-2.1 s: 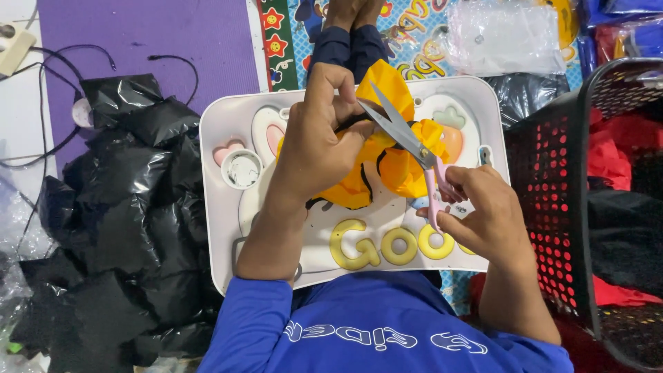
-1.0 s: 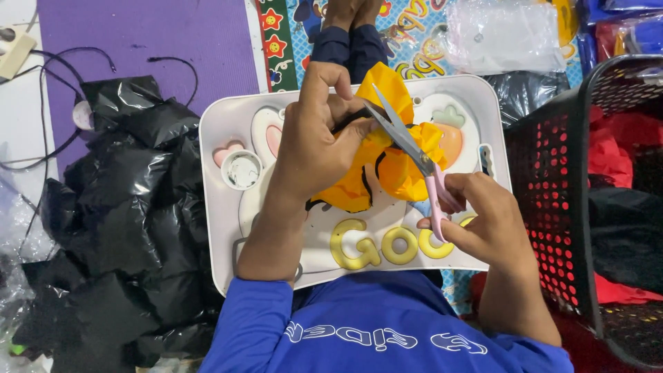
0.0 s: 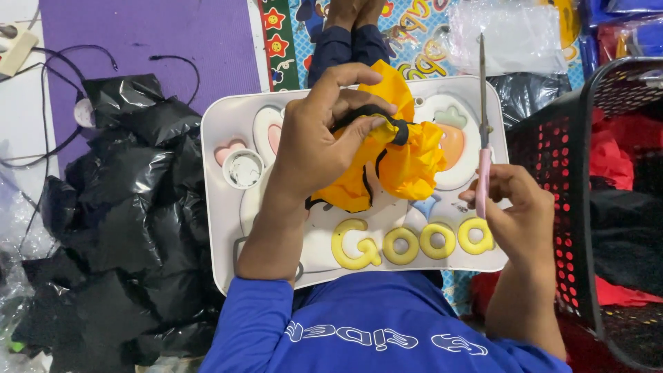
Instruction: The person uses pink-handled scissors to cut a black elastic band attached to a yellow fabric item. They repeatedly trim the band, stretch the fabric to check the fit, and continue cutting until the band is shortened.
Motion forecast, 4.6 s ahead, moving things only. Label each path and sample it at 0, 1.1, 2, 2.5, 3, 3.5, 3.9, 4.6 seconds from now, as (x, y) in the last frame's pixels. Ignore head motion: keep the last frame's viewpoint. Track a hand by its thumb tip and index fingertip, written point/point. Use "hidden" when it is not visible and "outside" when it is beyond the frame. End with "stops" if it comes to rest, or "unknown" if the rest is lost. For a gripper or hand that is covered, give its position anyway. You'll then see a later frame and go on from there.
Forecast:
yellow fabric item with black elastic trim: (383, 148) (389, 146) (388, 122) (400, 135) (393, 140) (401, 150) stops
left hand: (377, 123)/(371, 81) (377, 121)/(379, 93) (349, 98)/(348, 90) (318, 103)/(326, 110) (351, 124)/(351, 119) (410, 121)/(407, 117) (385, 124)/(400, 126) (387, 115)/(387, 103)
right hand: (471, 195)/(480, 174) (413, 158)/(444, 142) (445, 95)/(457, 83) (507, 75)/(496, 69) (477, 88)/(464, 89) (457, 108)/(444, 110) (454, 94)/(439, 96) (411, 114)/(414, 100)

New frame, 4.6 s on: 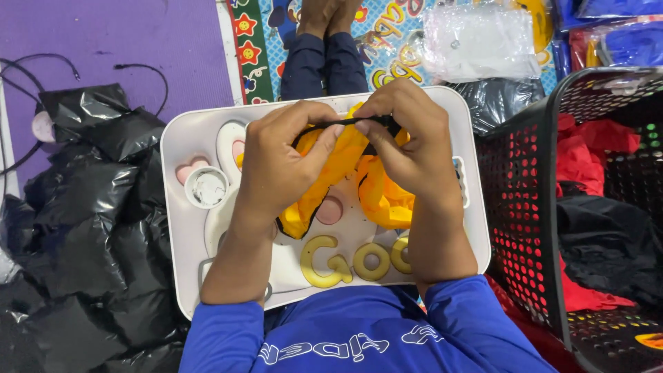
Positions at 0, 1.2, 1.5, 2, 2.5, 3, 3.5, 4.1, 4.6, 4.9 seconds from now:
yellow fabric item with black elastic trim: (350, 166) (342, 125) (337, 131) (325, 144) (339, 143) (352, 161) stops
left hand: (335, 132)/(333, 121) (259, 110)/(267, 90) (242, 102)/(243, 87) (203, 118)/(220, 110) (270, 110)/(265, 69) (346, 134)/(340, 120) (342, 137)/(346, 124) (349, 135)/(346, 122) stops
right hand: (361, 130)/(361, 117) (415, 97)/(413, 88) (411, 98)/(413, 77) (419, 104)/(422, 80) (392, 121)/(394, 103) (361, 124)/(366, 115) (370, 133)/(365, 118) (381, 129)/(383, 119) (372, 130)/(372, 125) (372, 124)/(373, 119)

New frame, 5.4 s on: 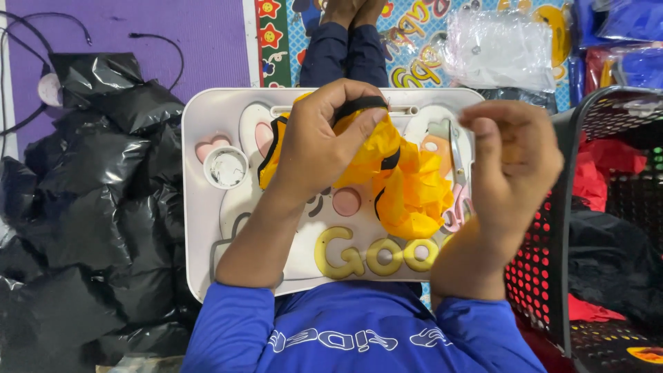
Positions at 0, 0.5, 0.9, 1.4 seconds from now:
pink-handled scissors: (458, 174) (458, 174) (474, 194) (497, 192)
yellow fabric item with black elastic trim: (378, 166) (383, 181) (385, 187) (392, 198)
left hand: (379, 118)/(380, 105) (381, 125)/(387, 113) (387, 129)/(392, 121) (393, 151)/(402, 143)
right hand: (482, 122)/(488, 111) (455, 217)/(473, 212) (469, 217)/(466, 216) (463, 264)/(468, 223)

